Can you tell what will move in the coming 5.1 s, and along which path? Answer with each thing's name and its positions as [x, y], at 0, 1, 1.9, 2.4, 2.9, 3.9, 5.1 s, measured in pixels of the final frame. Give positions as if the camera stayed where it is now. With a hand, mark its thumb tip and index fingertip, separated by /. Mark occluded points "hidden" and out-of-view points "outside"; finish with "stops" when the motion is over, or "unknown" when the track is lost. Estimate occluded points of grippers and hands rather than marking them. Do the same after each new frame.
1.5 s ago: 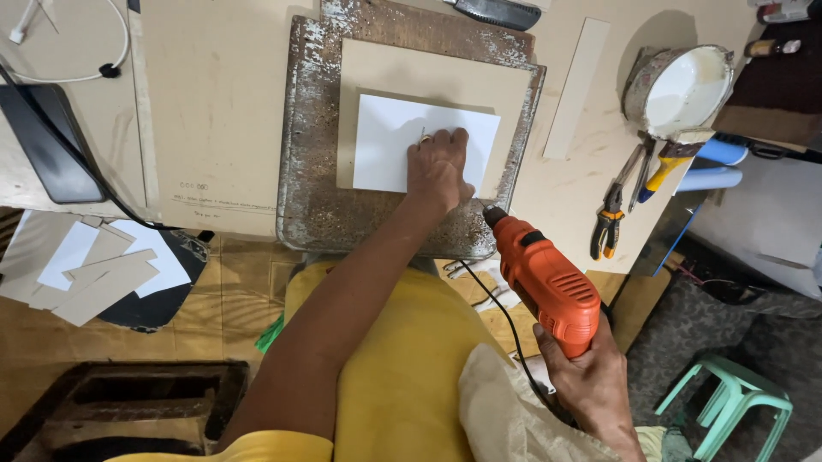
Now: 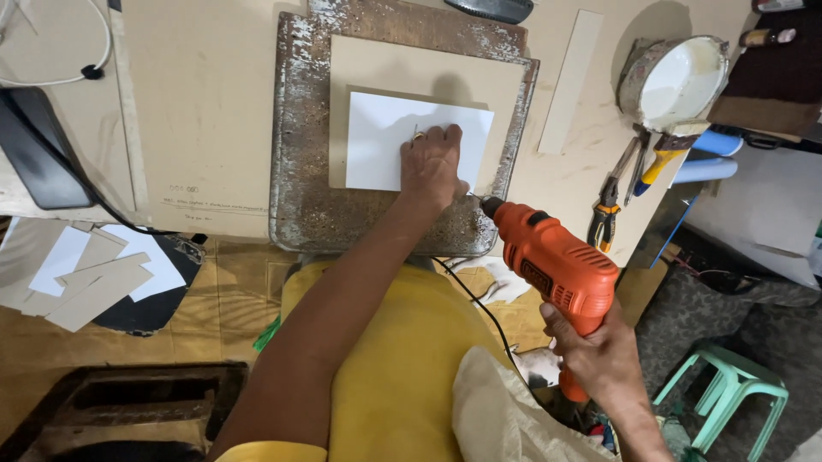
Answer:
orange electric drill: [557, 267] [537, 266] [545, 263] [554, 269] [610, 223] [580, 187] hidden
left hand: [461, 187]/[450, 136] [459, 186]/[448, 139] [464, 186]/[451, 137] [456, 182]/[453, 142] [460, 173]/[451, 145] [131, 141]/[136, 126] outside
right hand: [546, 308]/[565, 297] [542, 317]/[569, 272] [539, 304]/[574, 271] [547, 313]/[572, 290] [610, 242]/[585, 237] [571, 205]/[569, 208] outside

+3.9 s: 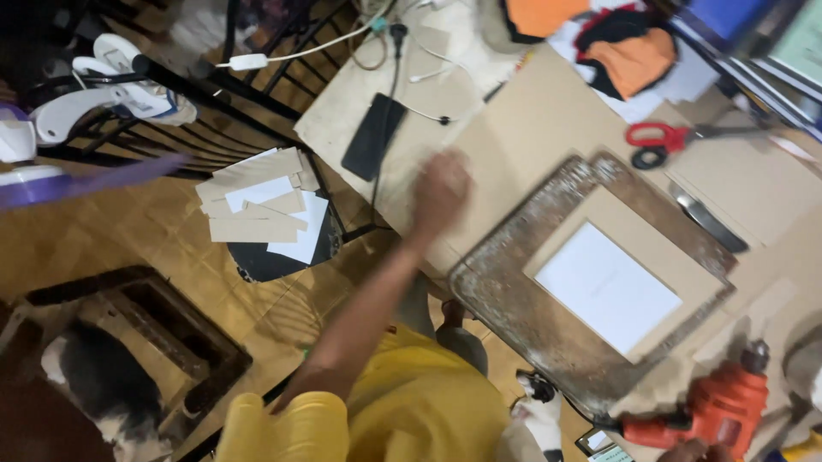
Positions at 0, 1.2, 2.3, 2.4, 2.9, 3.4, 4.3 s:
orange electric drill: [722, 408] hidden hidden hidden hidden [648, 254] [778, 426]
black power plug with cord: [398, 35] [396, 41] [388, 24] [386, 21] [381, 19] hidden hidden
beige extension cord socket: [378, 22] outside outside outside outside hidden hidden
left hand: [461, 168]/[466, 162] outside outside/[383, 5] outside/[378, 7] [369, 14]/outside [349, 32]/outside [631, 329]/[644, 314]
right hand: [701, 420]/[699, 422] [391, 50]/[402, 35] [387, 37]/[390, 30] [389, 33]/[388, 30] [384, 42]/[400, 20] [438, 137]/[443, 127] [690, 439]/[686, 446]

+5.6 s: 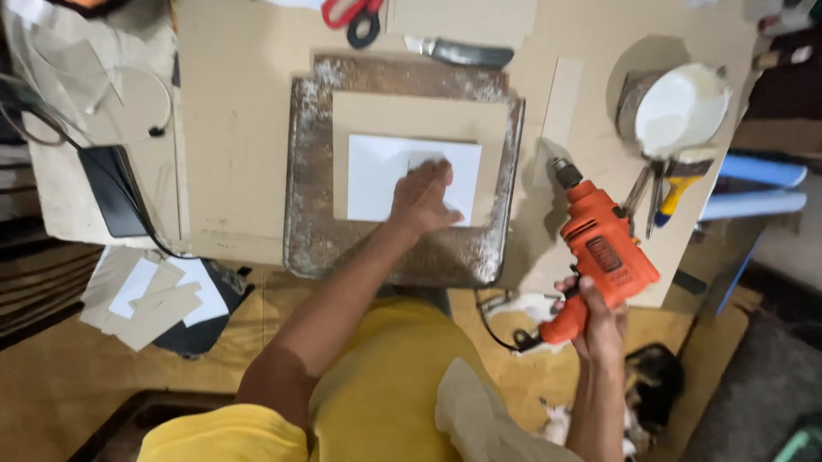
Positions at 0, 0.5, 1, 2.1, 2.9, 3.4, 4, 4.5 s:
orange electric drill: [604, 253] [536, 322] [514, 304] [496, 284] [481, 266] [476, 259] [467, 250] [460, 248]
right hand: [581, 279]/[583, 273] [535, 379]/[564, 362] [523, 361]/[551, 334] [518, 355]/[558, 306] [518, 347]/[550, 283] [512, 342]/[545, 279] [504, 335]/[535, 275] [503, 333]/[531, 275]

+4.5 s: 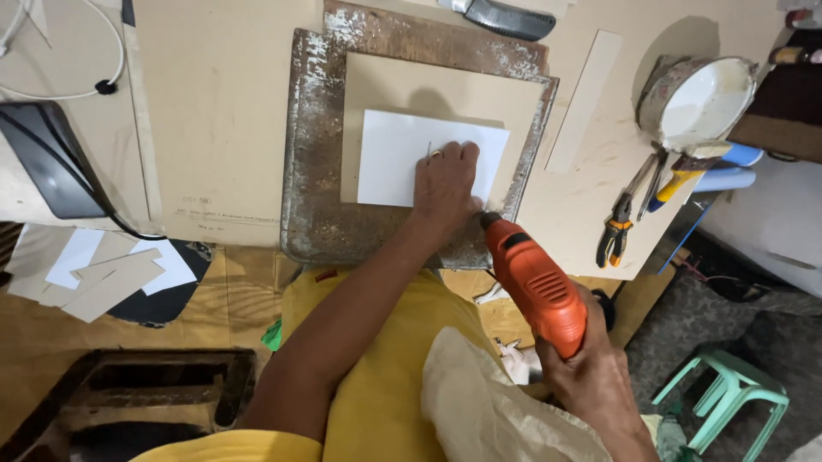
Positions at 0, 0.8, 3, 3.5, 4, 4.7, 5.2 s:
orange electric drill: [537, 282] [545, 343] hidden hidden [461, 326] [425, 304] [418, 304]
left hand: [474, 202]/[466, 159] [473, 204]/[468, 156] [367, 194]/[374, 138] [372, 190]/[375, 122] [369, 190]/[372, 121] [363, 193]/[372, 120] [363, 193]/[373, 120]
right hand: [544, 342]/[567, 281] [537, 393]/[578, 354] unknown

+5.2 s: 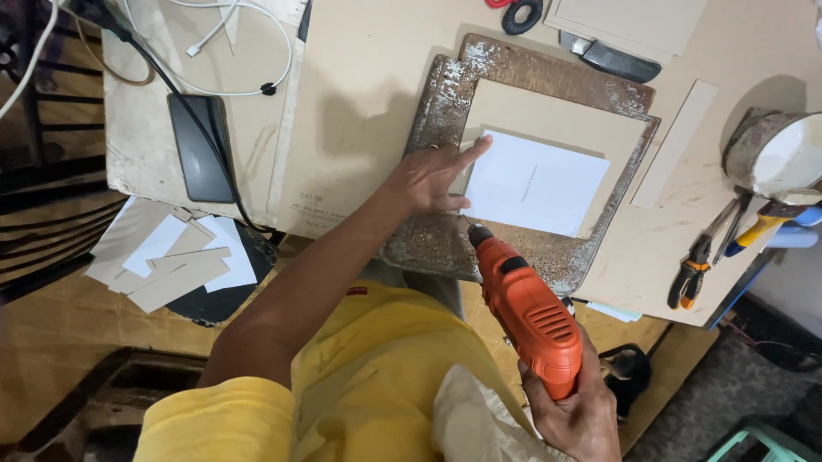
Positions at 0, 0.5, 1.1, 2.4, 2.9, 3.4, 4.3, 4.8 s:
orange electric drill: [529, 311] [529, 310] [529, 310] [520, 296] [516, 291] [512, 286] [546, 327] [593, 363]
left hand: [467, 205]/[489, 139] [466, 205]/[488, 138] [467, 204]/[488, 139] [464, 207]/[487, 138] [464, 209]/[487, 138] [464, 210]/[487, 138] [465, 207]/[487, 137] [486, 202]/[496, 140]
right hand: [527, 369]/[568, 318] [524, 368]/[567, 317] [522, 363]/[565, 317] [513, 355]/[557, 298] [511, 350]/[553, 289] [510, 346]/[547, 286] [532, 372]/[578, 316] [582, 412]/[611, 396]

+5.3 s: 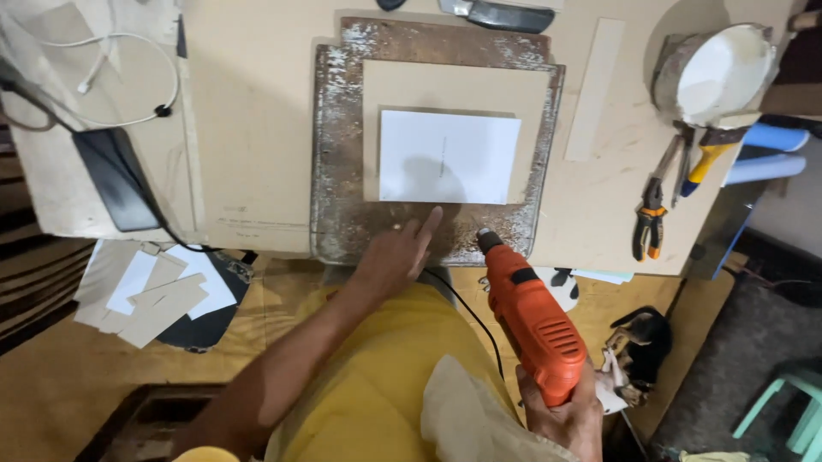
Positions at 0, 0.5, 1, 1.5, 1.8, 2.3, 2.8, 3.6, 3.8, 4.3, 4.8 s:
orange electric drill: [537, 321] [544, 316] [539, 311] [535, 306] [529, 303] [531, 302] [530, 302] [523, 296] [525, 297] [637, 251] [637, 163]
left hand: [427, 249]/[437, 207] [432, 249]/[425, 201] [445, 254]/[426, 202] [449, 255]/[426, 202] [453, 256]/[425, 202] [456, 258]/[427, 203] [455, 258]/[425, 202] [454, 195]/[446, 171] [453, 194]/[445, 171] [454, 204]/[465, 182] [453, 204]/[466, 187]
right hand: [527, 374]/[570, 342] [535, 370]/[572, 335] [529, 363]/[575, 321] [525, 357]/[565, 318] [521, 357]/[565, 314] [523, 356]/[567, 315] [521, 355]/[565, 314] [520, 352]/[557, 310] [521, 353]/[561, 314] [632, 284]/[611, 274] [638, 193]/[607, 202]

